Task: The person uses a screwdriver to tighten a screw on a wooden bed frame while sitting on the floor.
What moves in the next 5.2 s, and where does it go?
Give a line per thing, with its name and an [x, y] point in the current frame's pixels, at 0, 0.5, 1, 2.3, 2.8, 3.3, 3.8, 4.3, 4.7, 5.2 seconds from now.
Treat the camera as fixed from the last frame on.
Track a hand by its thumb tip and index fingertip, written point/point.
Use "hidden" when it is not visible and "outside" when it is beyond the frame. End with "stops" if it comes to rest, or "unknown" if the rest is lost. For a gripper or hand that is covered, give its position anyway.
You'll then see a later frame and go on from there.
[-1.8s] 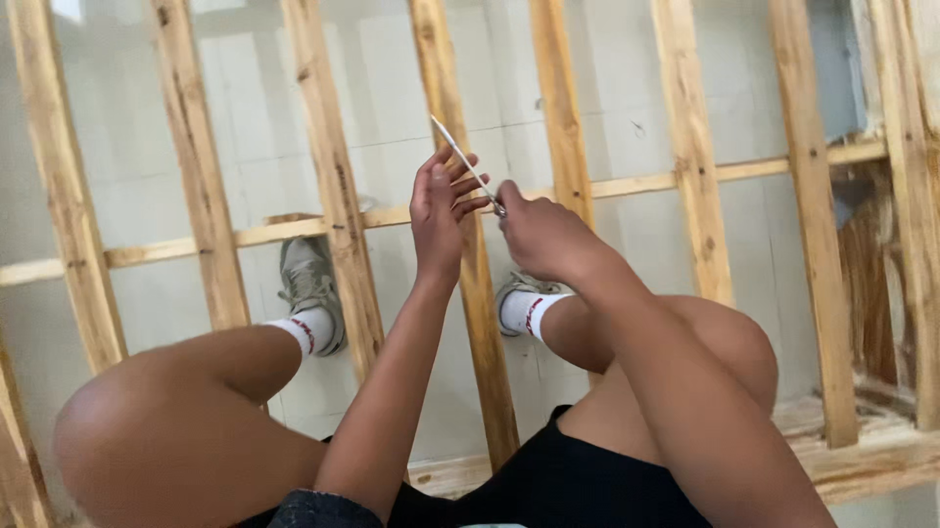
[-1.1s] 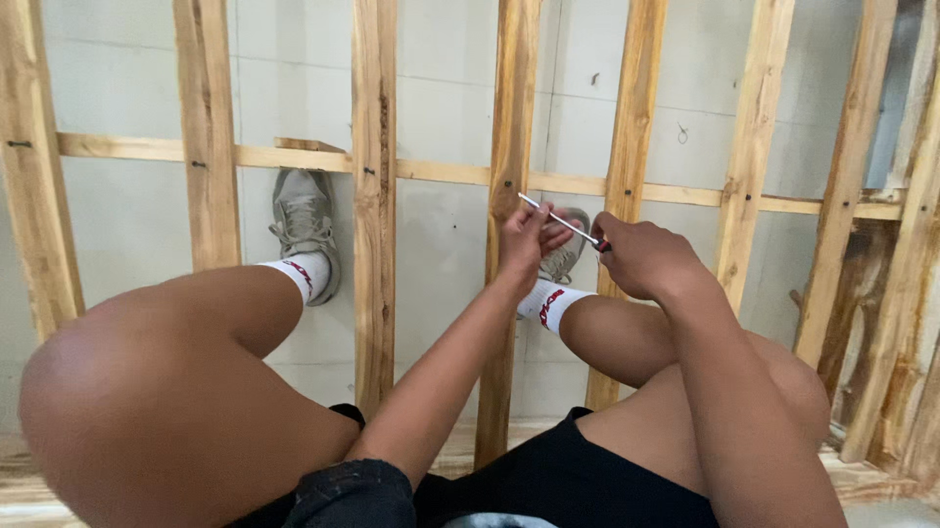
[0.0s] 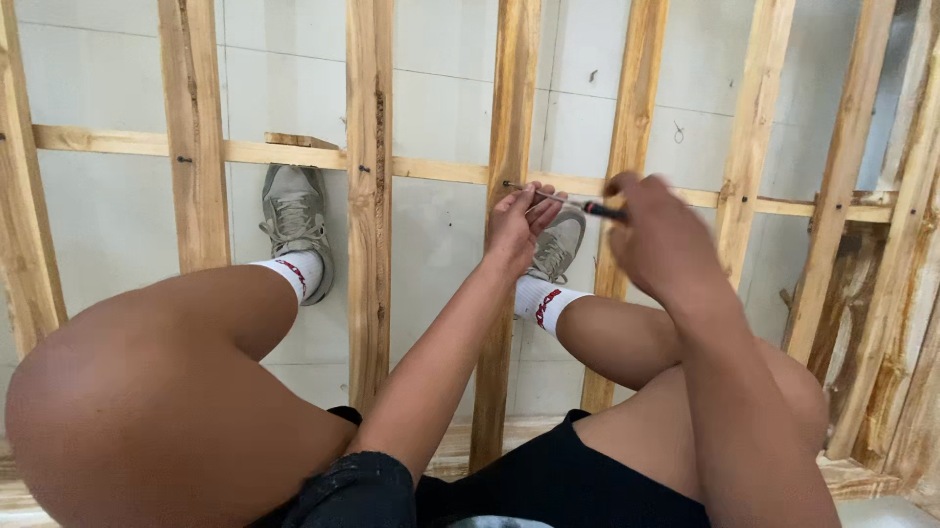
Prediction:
screwdriver with red and black handle: [585, 207] [553, 187] [544, 170] [544, 166] [549, 167] [545, 170] [542, 174] [541, 173] [550, 175] [540, 173]
left hand: [532, 185]/[539, 186] [554, 234]/[509, 217] [522, 245]/[496, 193] [556, 182]/[537, 153] [553, 174]/[545, 162] [512, 215]/[492, 177] [537, 253]/[499, 182] [532, 250]/[498, 185] [509, 231]/[486, 231] [506, 229]/[487, 232]
right hand: [619, 234]/[611, 200] [579, 195]/[596, 189] [558, 173]/[575, 170] [554, 169]/[575, 171] [558, 172]/[579, 175] [558, 174]/[573, 169] [567, 179]/[567, 177] [556, 162]/[587, 176] [558, 183]/[575, 184] [561, 183]/[572, 184]

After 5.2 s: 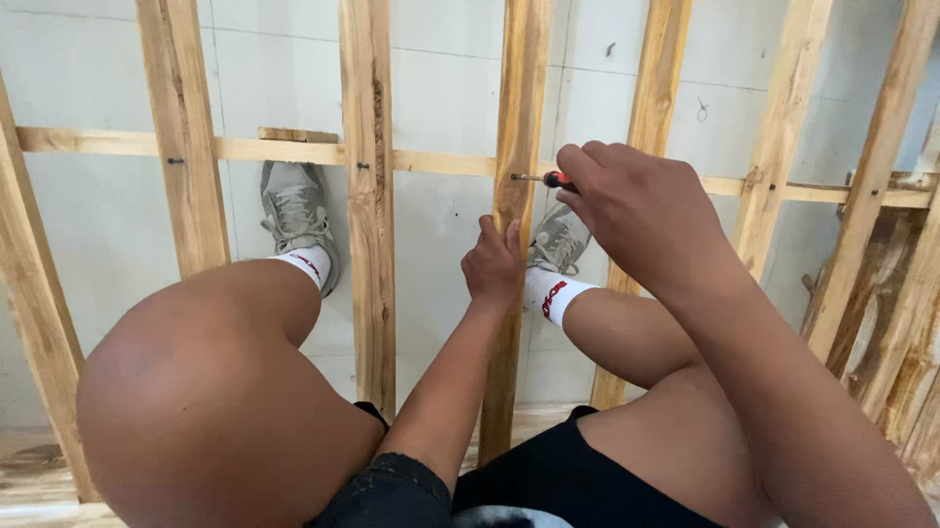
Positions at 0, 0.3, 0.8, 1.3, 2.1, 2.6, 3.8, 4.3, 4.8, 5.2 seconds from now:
left hand: [514, 223]/[495, 225] [515, 223]/[495, 227] [516, 223]/[493, 220] [530, 254]/[511, 158] [530, 249]/[509, 139] [529, 248]/[508, 139] [527, 248]/[509, 137] [525, 249]/[509, 137] [528, 242]/[508, 136] [529, 242]/[507, 134]
right hand: [573, 190]/[585, 191] [559, 180]/[612, 202] [568, 177]/[578, 178] [581, 179]/[583, 177] [578, 176]/[583, 178] [562, 167]/[597, 178] [571, 164]/[618, 183] [573, 189]/[571, 182] [564, 182]/[578, 189] [551, 174]/[575, 177]

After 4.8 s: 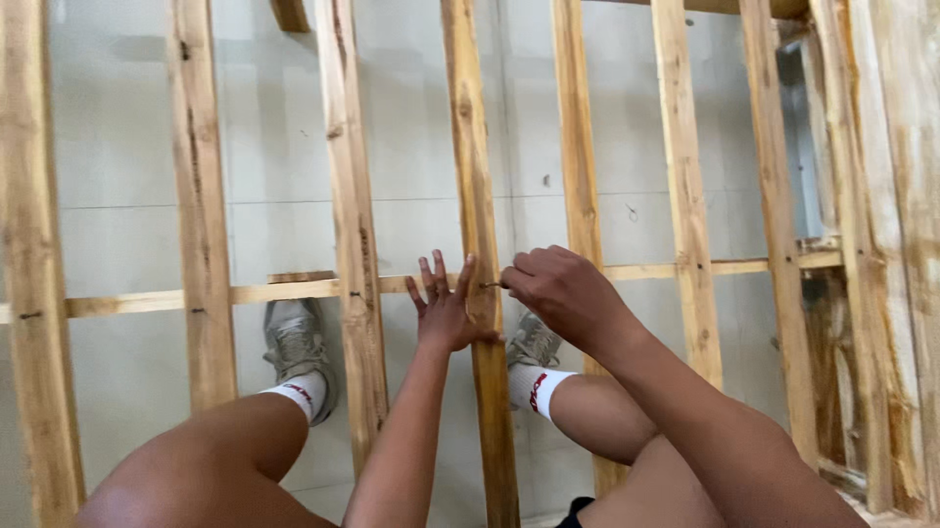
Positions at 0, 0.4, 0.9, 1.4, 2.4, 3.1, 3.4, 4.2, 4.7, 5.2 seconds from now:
right hand: [515, 285]/[526, 289] [503, 280]/[523, 280] [510, 287]/[521, 280] [515, 292]/[524, 304] [516, 309]/[520, 315] [530, 280]/[539, 291] [526, 270]/[551, 279] [515, 291]/[526, 300] [530, 286]/[541, 298] [529, 277]/[536, 289]

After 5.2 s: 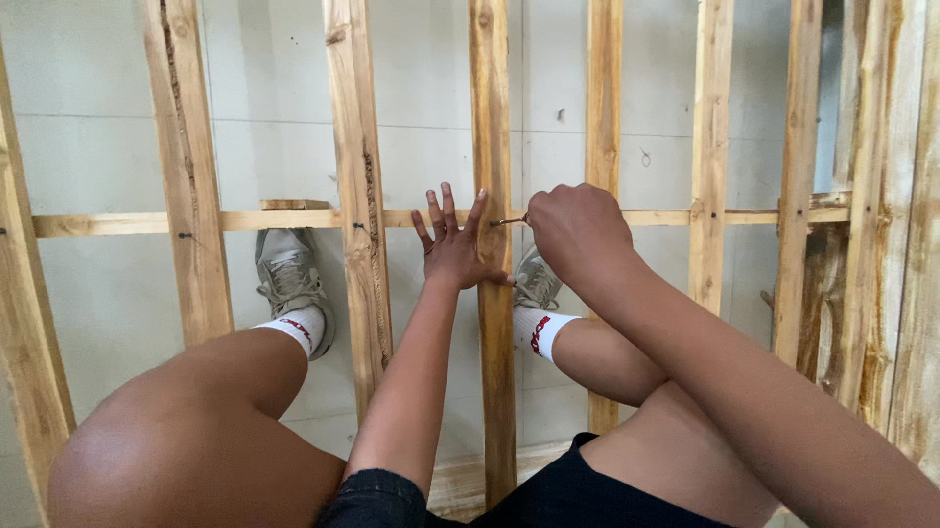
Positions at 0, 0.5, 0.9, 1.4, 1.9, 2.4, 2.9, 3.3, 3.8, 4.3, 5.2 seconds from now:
right hand: [551, 213]/[557, 226] [553, 221]/[557, 227] [549, 224]/[559, 232] [562, 221]/[567, 237] [523, 219]/[527, 231] [563, 219]/[562, 222] [553, 230]/[558, 236] [560, 207]/[560, 223] [547, 229]/[554, 248] [560, 234]/[561, 250] [556, 214]/[569, 213]

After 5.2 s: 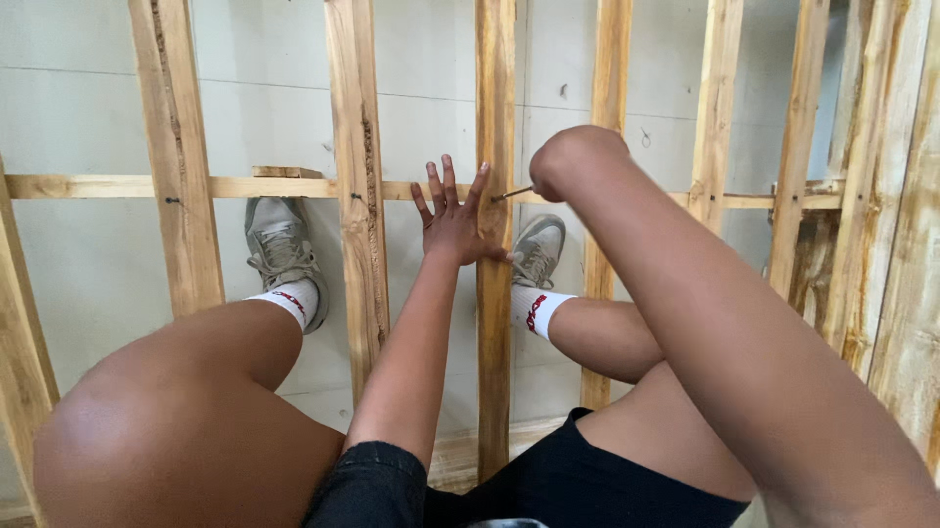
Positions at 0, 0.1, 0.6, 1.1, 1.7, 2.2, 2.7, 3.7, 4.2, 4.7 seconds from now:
screwdriver with red and black handle: [526, 189] [524, 189] [506, 197] [528, 203] [516, 200] [529, 188] [531, 195] [527, 192] [532, 187] [526, 193]
right hand: [559, 188]/[572, 188] [565, 177]/[565, 191] [541, 205]/[538, 192] [566, 210]/[560, 212] [556, 203]/[570, 219] [549, 181]/[567, 191] [570, 196]/[572, 195] [575, 190]/[576, 186] [580, 182]/[581, 193] [510, 195]/[514, 198]

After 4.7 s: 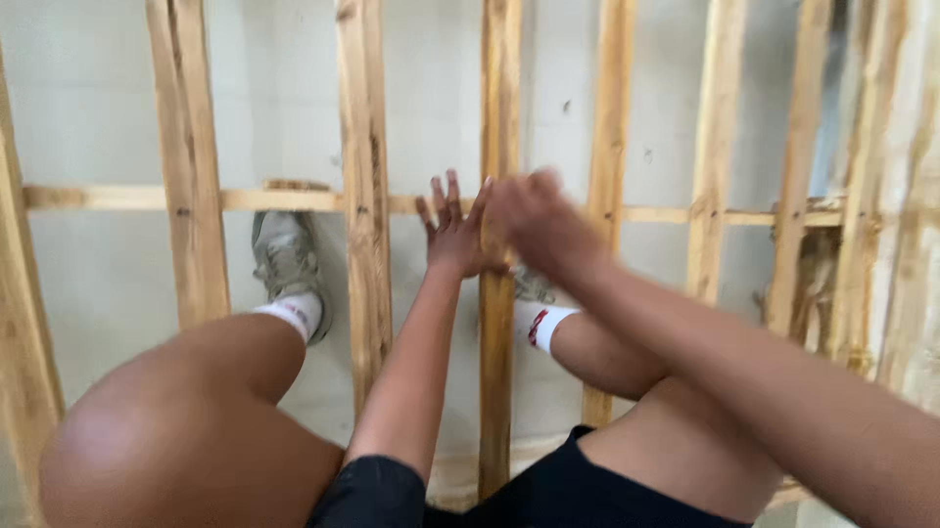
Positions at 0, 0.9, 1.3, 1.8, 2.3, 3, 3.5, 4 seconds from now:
screwdriver with red and black handle: [530, 206] [521, 214] [518, 209] [528, 218] [528, 216] [529, 214] [514, 217] [515, 214]
right hand: [515, 209]/[519, 212] [547, 219]/[547, 228] [550, 213]/[548, 214] [558, 220]/[560, 223] [529, 216]/[532, 224] [559, 215]/[558, 223] [537, 229]/[544, 238] [552, 227]/[547, 242]

